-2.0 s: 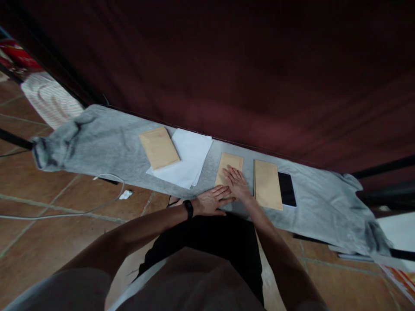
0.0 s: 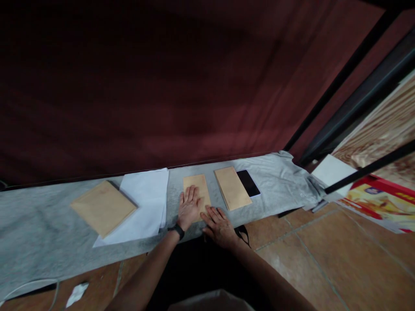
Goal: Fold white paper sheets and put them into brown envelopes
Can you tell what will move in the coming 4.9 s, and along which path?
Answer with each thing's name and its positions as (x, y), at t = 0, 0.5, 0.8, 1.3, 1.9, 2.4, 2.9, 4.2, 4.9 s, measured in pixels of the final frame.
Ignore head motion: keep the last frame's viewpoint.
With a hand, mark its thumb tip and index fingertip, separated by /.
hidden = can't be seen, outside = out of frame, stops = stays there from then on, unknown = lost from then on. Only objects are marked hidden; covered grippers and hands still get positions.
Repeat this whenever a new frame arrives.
left hand: (201, 200)/(198, 188) (192, 219)/(191, 209) (188, 216)/(185, 209) (191, 218)/(190, 209) (183, 213)/(181, 208) (202, 205)/(200, 195) (201, 195)/(204, 187) (200, 244)/(200, 226) (190, 232)/(199, 222)
right hand: (204, 230)/(201, 215) (205, 227)/(202, 213) (208, 221)/(207, 209) (213, 212)/(213, 204) (208, 222)/(203, 206) (205, 226)/(203, 213) (206, 221)/(207, 208) (215, 233)/(213, 219) (210, 226)/(208, 215)

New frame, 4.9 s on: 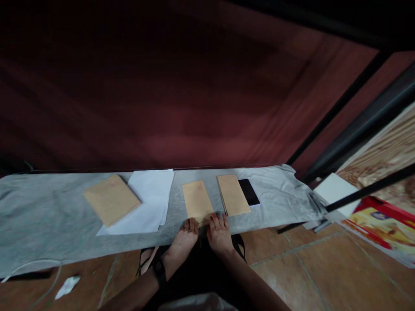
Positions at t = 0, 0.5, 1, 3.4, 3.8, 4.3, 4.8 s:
brown envelope: (197, 201) (208, 190) (223, 196) (232, 194) stops
left hand: (188, 232)/(197, 224) (195, 212)/(185, 196) (225, 216)/(223, 207) (230, 209)/(225, 195) (233, 217)/(230, 204) (211, 224)/(210, 209) (109, 213)/(103, 208)
right hand: (208, 230)/(207, 219) (224, 208)/(218, 203) (237, 214)/(239, 211) (246, 213)/(246, 208) (246, 215)/(246, 208) (237, 218)/(238, 210) (196, 236)/(197, 220)

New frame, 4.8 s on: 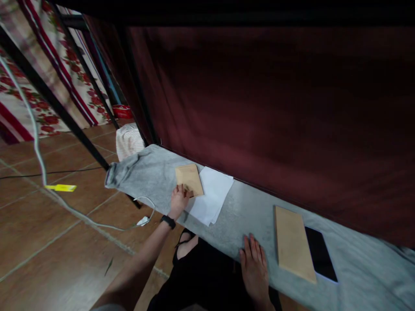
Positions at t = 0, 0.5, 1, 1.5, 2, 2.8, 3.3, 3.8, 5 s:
white paper sheet: (209, 195) (208, 195) (214, 207) (246, 220) (246, 220) (244, 221) (245, 218) (245, 219) (248, 216)
left hand: (187, 189)/(185, 183) (217, 229)/(215, 212) (223, 234)/(229, 230) (236, 244)/(237, 231) (244, 231)/(246, 220) (230, 226)/(227, 214) (237, 236)/(240, 223) (229, 248)/(235, 234) (260, 234)/(262, 223)
right hand: (241, 255)/(245, 238) (235, 237)/(235, 225) (246, 228)/(243, 220) (264, 232)/(270, 222) (244, 235)/(246, 222) (250, 236)/(259, 225) (245, 240)/(248, 226) (252, 252)/(258, 237) (250, 255)/(256, 240)

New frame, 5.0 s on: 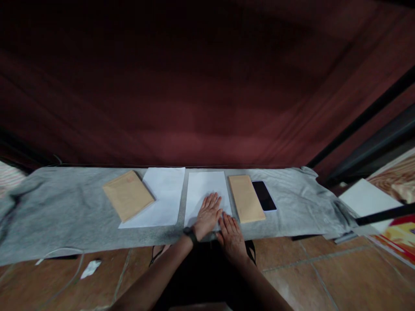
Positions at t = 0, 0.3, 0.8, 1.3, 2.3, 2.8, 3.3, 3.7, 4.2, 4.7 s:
white paper sheet: (207, 200) (208, 199) (208, 199) (208, 200) (215, 191) (206, 197) (205, 197) (208, 198) stops
left hand: (220, 210)/(220, 199) (209, 199)/(207, 189) (202, 232)/(203, 217) (192, 230)/(205, 220) (165, 192)/(149, 177) (182, 204)/(183, 203) (193, 211)/(190, 210) (195, 210)/(193, 210) (219, 206)/(219, 196) (206, 198)/(205, 188)
right hand: (217, 233)/(218, 218) (217, 233)/(219, 217) (217, 234)/(219, 217) (218, 234)/(219, 219) (244, 195)/(240, 198) (233, 163)/(229, 162) (214, 227)/(211, 212) (224, 227)/(214, 216) (224, 231)/(214, 220) (223, 232)/(214, 220)

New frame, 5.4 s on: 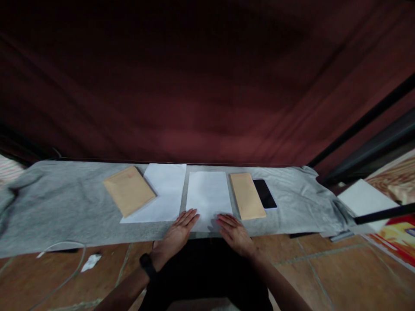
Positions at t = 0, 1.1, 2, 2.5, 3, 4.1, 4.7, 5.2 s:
white paper sheet: (209, 200) (209, 199) (210, 200) (209, 200) (207, 209) (209, 204) stops
left hand: (183, 229)/(200, 217) (193, 230)/(202, 218) (211, 205)/(210, 194) (193, 234)/(201, 222) (187, 240)/(195, 236) (185, 213)/(185, 216) (185, 212)/(183, 198) (186, 211)/(186, 199)
right hand: (221, 232)/(214, 221) (208, 194)/(209, 185) (221, 235)/(216, 221) (222, 235)/(216, 222) (234, 237)/(222, 231) (229, 216)/(228, 211) (228, 212)/(233, 199) (228, 213)/(226, 200)

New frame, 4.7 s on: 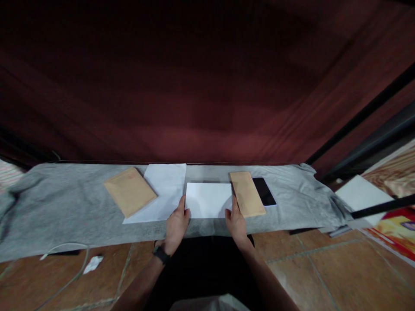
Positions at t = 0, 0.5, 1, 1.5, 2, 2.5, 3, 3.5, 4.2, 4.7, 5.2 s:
white paper sheet: (209, 200) (208, 202) (208, 202) (209, 202) (208, 202) (209, 201) (209, 202) (210, 203) (213, 193) (204, 181) (209, 203)
left hand: (186, 210)/(184, 198) (187, 210)/(187, 199) (188, 210)/(190, 202) (189, 210)/(191, 202) (219, 207)/(217, 196) (206, 206)/(204, 194) (207, 206)/(204, 194) (206, 208)/(205, 198) (197, 204)/(205, 202) (194, 198)/(197, 188) (202, 220)/(211, 209)
right hand: (229, 210)/(233, 197) (228, 211)/(226, 199) (229, 212)/(228, 202) (205, 208)/(208, 197) (216, 210)/(216, 197) (213, 201)/(214, 191) (218, 195)/(222, 186) (217, 190)/(216, 186) (232, 195)/(232, 197) (234, 189)/(229, 188) (229, 203)/(229, 194)

